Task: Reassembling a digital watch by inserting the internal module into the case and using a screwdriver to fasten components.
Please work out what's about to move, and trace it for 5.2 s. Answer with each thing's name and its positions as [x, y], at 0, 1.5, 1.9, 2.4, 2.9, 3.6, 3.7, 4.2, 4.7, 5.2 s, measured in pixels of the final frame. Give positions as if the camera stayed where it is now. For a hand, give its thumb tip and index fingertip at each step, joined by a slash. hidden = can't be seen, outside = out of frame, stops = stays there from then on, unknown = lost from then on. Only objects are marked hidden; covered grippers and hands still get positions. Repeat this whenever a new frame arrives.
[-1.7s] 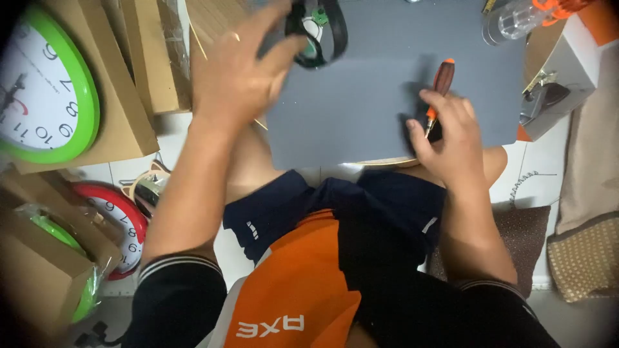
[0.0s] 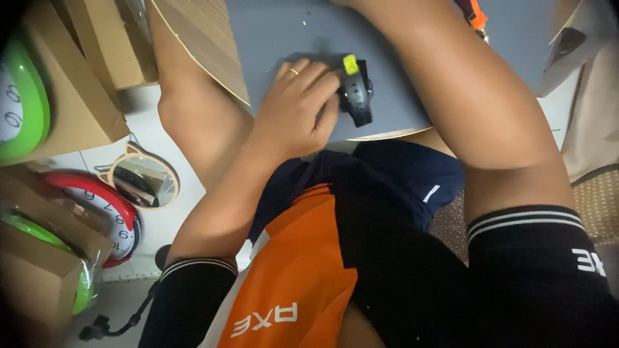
round green circuit board module: hidden [399, 71] [390, 78] [400, 69] [390, 101] [385, 80] [383, 80] [369, 109] [366, 114] [365, 118]
left hand: [332, 97]/[336, 90] [360, 126]/[344, 56] [359, 125]/[348, 55] [359, 125]/[347, 54] [359, 125]/[351, 57] [362, 122]/[352, 54] [363, 122]/[352, 54] [364, 119]/[355, 52] [363, 119]/[355, 52] [354, 119]/[354, 54]
right hand: outside [392, 83]/[404, 60] [387, 89]/[395, 90] [394, 82]/[408, 68] [385, 108]/[387, 111] [387, 89]/[391, 80] [385, 88]/[389, 82] [374, 109]/[375, 110] [364, 107]/[371, 109] [361, 110]/[358, 102]

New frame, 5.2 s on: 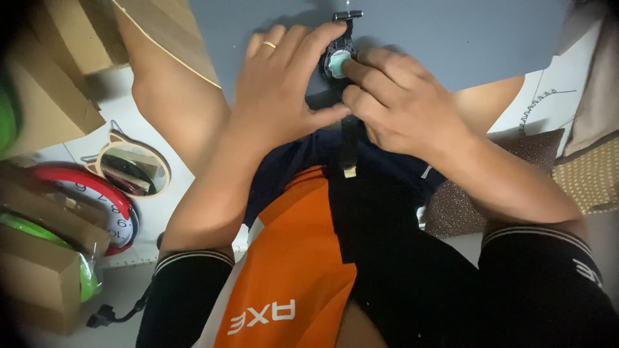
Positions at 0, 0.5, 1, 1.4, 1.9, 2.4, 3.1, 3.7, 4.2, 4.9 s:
round green circuit board module: [356, 104] [355, 111] [356, 100] [357, 91] [359, 81] [359, 80] [362, 74] [399, 60] [388, 56] [367, 61]
left hand: [346, 102]/[342, 26] [346, 103]/[344, 26] [350, 100]/[343, 26] [346, 101]/[342, 27] [358, 109]/[343, 28] [363, 102]/[347, 25] stops
right hand: [352, 93]/[348, 84] [356, 101]/[361, 100] [353, 104]/[356, 103] [351, 98]/[350, 100] [368, 82]/[370, 75] [363, 90]/[365, 83] [364, 89]/[372, 84] [407, 57]/[401, 41] [388, 75]/[399, 28] [373, 72]/[375, 48]

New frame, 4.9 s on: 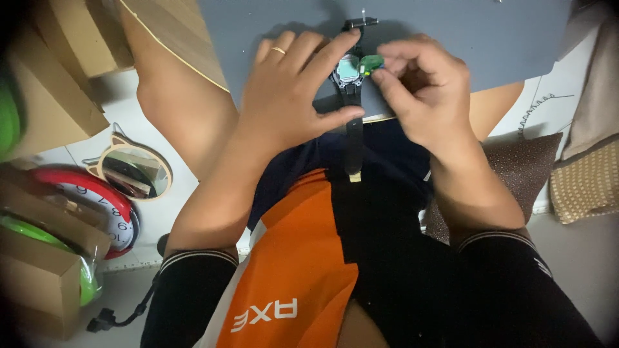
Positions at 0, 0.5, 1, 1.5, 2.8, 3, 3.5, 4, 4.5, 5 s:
round green circuit board module: [370, 65] [358, 65] [371, 61] [351, 68] [350, 67] [351, 67] [345, 74] stops
right hand: [376, 75]/[379, 52] [368, 74]/[370, 52] [379, 71]/[382, 48] [358, 75]/[358, 61] [365, 71]/[359, 56] [366, 71]/[359, 53] [360, 77]/[349, 67] [358, 71]/[362, 63] [364, 73]/[354, 68] [358, 74]/[356, 64]

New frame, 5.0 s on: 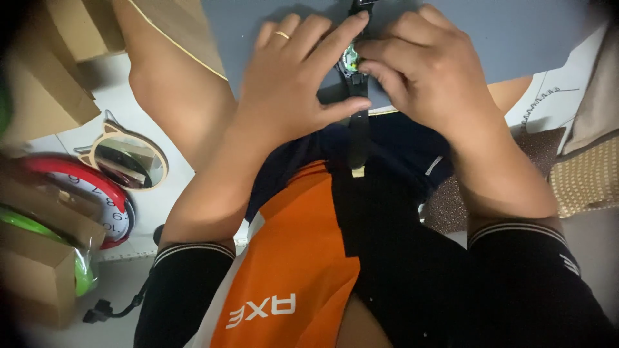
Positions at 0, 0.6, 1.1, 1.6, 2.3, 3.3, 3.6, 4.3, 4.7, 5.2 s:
black digital wristwatch: [350, 61] [348, 62] [354, 59] [356, 68] [355, 74] [353, 77] [360, 63] [364, 65] stops
round green circuit board module: [351, 58] [347, 58] [354, 57] [357, 67] [355, 70] [353, 75] [363, 61] [365, 64] [367, 62] [367, 68]
orange and black screwdriver: hidden hidden hidden hidden hidden outside outside outside [443, 40] [430, 48]
left hand: [372, 96]/[359, 13] [371, 95]/[357, 13] [369, 96]/[358, 18] [369, 95]/[358, 47] [364, 92]/[354, 53] [366, 98]/[353, 60] [369, 87]/[360, 46] [371, 89]/[357, 48] [373, 89]/[358, 49] [372, 93]/[357, 53]
right hand: [363, 61]/[361, 50] [363, 56]/[357, 50] [376, 75]/[375, 62] [379, 73]/[368, 56] [373, 82]/[364, 50] [390, 85]/[375, 59] unknown

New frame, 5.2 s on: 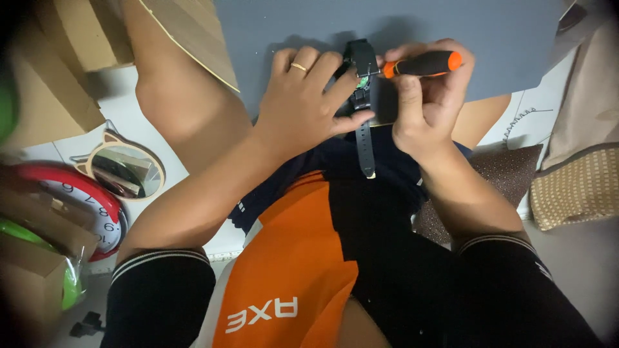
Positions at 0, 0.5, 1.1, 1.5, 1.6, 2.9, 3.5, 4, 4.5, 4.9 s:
black digital wristwatch: [362, 82] [359, 82] [366, 87] [365, 87] [366, 86] [362, 80] [352, 63] [355, 56] stops
round green circuit board module: [363, 82] [360, 82] [365, 87] [365, 87] [365, 87] [362, 80] [349, 61] [355, 52] stops
orange and black screwdriver: [419, 65] [408, 73] [416, 85] [415, 88] [415, 85] [468, 21] [448, 5] stops
left hand: [367, 105]/[354, 68] [365, 108]/[352, 71] [369, 111]/[356, 72] [371, 108]/[355, 71] [369, 107]/[355, 71] [367, 103]/[354, 66] [360, 94]/[345, 41] [364, 95]/[356, 27] stops
right hand: [404, 74]/[428, 48] [388, 79]/[424, 60] [390, 82]/[451, 70] [388, 84]/[443, 79] [387, 85]/[441, 76] [442, 36]/outside [375, 69]/[379, 57] [368, 58]/[369, 43] [370, 50]/[374, 44] [368, 52]/[377, 48]

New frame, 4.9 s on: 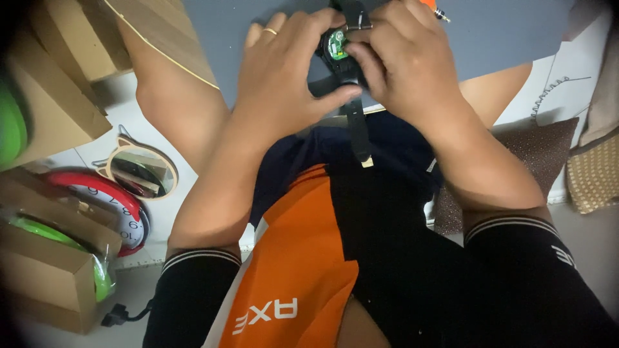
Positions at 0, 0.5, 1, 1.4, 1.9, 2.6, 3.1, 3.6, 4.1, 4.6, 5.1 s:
black digital wristwatch: [339, 48] [338, 48] [339, 50] [338, 48] [337, 57] [379, 108] [368, 92] [374, 122] [377, 120] [379, 131] [375, 137]
round green circuit board module: [338, 44] [337, 45] [338, 48] [338, 45] [337, 55] [379, 103] [425, 80] [462, 98] [464, 100] [423, 146] [377, 129]
left hand: [355, 88]/[337, 18] [356, 88]/[335, 19] [355, 89]/[336, 19] [357, 88]/[335, 19] [354, 110]/[329, 18] [391, 149]/[383, 75] [390, 148]/[367, 53] [397, 177]/[381, 89] [406, 174]/[374, 90] [379, 202]/[393, 83] [367, 201]/[396, 79]
right hand: [351, 43]/[359, 38] [349, 37]/[351, 34] [356, 45]/[342, 37] [370, 41]/[356, 32] [354, 74]/[360, 25] [395, 100]/[411, 84] [433, 79]/[457, 78] [477, 93]/[474, 65] [459, 104]/[498, 82] [439, 146]/[441, 132] [418, 132]/[395, 126]

